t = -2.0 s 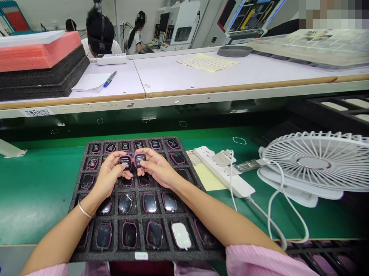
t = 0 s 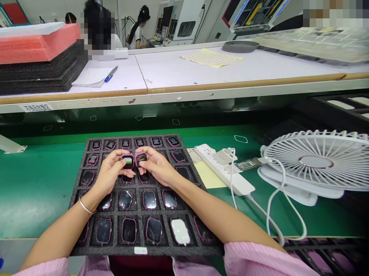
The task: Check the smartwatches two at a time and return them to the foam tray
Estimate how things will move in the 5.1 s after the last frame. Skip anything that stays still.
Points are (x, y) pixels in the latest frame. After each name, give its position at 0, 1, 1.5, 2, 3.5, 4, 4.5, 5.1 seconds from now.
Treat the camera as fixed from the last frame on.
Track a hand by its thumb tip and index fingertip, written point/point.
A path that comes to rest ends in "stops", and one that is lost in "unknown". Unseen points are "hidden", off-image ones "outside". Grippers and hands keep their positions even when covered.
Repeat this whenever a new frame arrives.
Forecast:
purple smartwatch: (127, 161) (143, 184) (115, 207) (63, 247) (121, 128) (125, 127) (125, 128) (126, 130)
purple smartwatch: (141, 159) (139, 149) (152, 173) (183, 228) (149, 126) (148, 125) (153, 125) (149, 128)
left hand: (128, 160)/(127, 153) (157, 219)/(153, 171) unknown
right hand: (138, 163)/(136, 152) (139, 160)/(137, 142) unknown

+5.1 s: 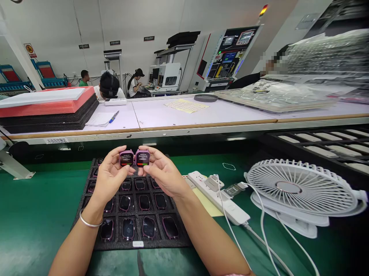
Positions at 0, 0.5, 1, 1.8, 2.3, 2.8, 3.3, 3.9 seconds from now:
purple smartwatch: (126, 159) (130, 161) (129, 162) (118, 89) (122, 79) (127, 145) (129, 159) (130, 160)
purple smartwatch: (142, 158) (146, 160) (144, 161) (141, 91) (147, 85) (143, 142) (143, 156) (144, 157)
left hand: (131, 164)/(126, 148) (129, 163)/(130, 149) (127, 164)/(130, 149) (123, 106)/(117, 75) (133, 98)/(122, 67) (135, 150)/(127, 129) (135, 159)/(129, 144) (131, 159)/(130, 145)
right hand: (142, 167)/(139, 148) (140, 163)/(140, 151) (140, 166)/(139, 151) (142, 95)/(137, 80) (145, 100)/(141, 72) (144, 147)/(139, 132) (144, 162)/(139, 147) (144, 160)/(140, 148)

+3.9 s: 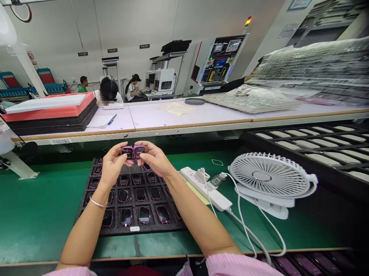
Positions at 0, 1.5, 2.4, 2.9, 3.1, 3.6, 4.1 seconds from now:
purple smartwatch: (127, 153) (120, 171) (125, 153) (124, 167) stops
purple smartwatch: (139, 152) hidden (140, 153) (136, 166) stops
purple smartwatch: (147, 166) (147, 166) (147, 166) (147, 166) (147, 166) (145, 160) (118, 152)
purple smartwatch: (161, 164) (161, 164) (161, 164) (161, 164) (161, 162) (161, 159) (133, 145)
left hand: (128, 154)/(127, 143) (112, 181)/(117, 166) (128, 160)/(126, 148) (125, 172)/(124, 161) (137, 165)/(136, 162) (149, 164)/(146, 162) (126, 155)/(122, 148)

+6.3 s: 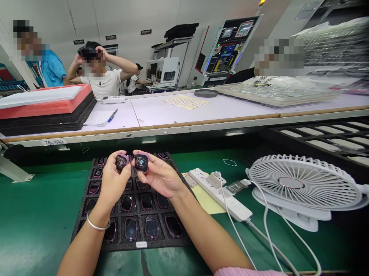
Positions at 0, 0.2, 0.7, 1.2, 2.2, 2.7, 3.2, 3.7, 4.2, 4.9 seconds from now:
purple smartwatch: (122, 162) (122, 163) (122, 162) (122, 161) (125, 159) (129, 160) (130, 161) (131, 162) stops
left hand: (130, 165)/(125, 153) (131, 165)/(126, 153) (132, 164)/(126, 153) (132, 164)/(125, 153) (129, 155)/(124, 149) (127, 155)/(128, 150) (131, 163)/(129, 152) stops
right hand: (147, 162)/(135, 152) (147, 162)/(135, 153) (147, 163)/(134, 153) (147, 163)/(134, 154) (145, 155)/(137, 151) (145, 158)/(141, 150) (143, 162)/(140, 152) stops

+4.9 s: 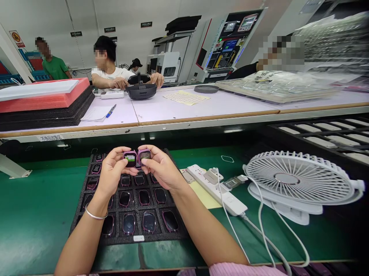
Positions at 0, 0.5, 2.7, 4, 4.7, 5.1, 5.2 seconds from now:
purple smartwatch: (130, 159) (129, 158) (123, 157) (128, 153) stops
purple smartwatch: (145, 157) (143, 157) (177, 243) (146, 152) stops
left hand: (129, 159)/(129, 151) (130, 158)/(128, 150) (134, 164)/(123, 144) (135, 161)/(128, 143) stops
right hand: (140, 160)/(139, 150) (141, 159)/(138, 149) (194, 241)/(153, 205) (145, 160)/(142, 143) stops

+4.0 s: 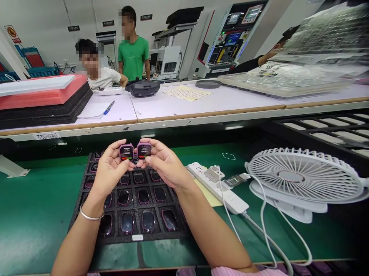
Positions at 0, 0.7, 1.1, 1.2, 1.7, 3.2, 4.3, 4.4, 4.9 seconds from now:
purple smartwatch: (126, 152) (126, 152) (126, 153) (125, 153) (125, 153) (129, 155) (121, 104) (119, 90) (117, 65)
purple smartwatch: (144, 150) (143, 151) (143, 152) (143, 152) (143, 152) (146, 153) (145, 105) (144, 90) (152, 62)
left hand: (133, 159)/(126, 141) (133, 159)/(126, 141) (132, 159)/(126, 142) (132, 159)/(125, 141) (131, 160)/(125, 142) (129, 158)/(129, 143) (121, 117)/(120, 90) (121, 105)/(118, 73) (132, 84)/(114, 39)
right hand: (144, 159)/(140, 141) (143, 160)/(139, 142) (143, 160)/(139, 141) (143, 161)/(139, 141) (143, 161)/(139, 142) (142, 157)/(140, 142) (150, 94)/(141, 90) (151, 81)/(141, 76) (152, 78)/(144, 40)

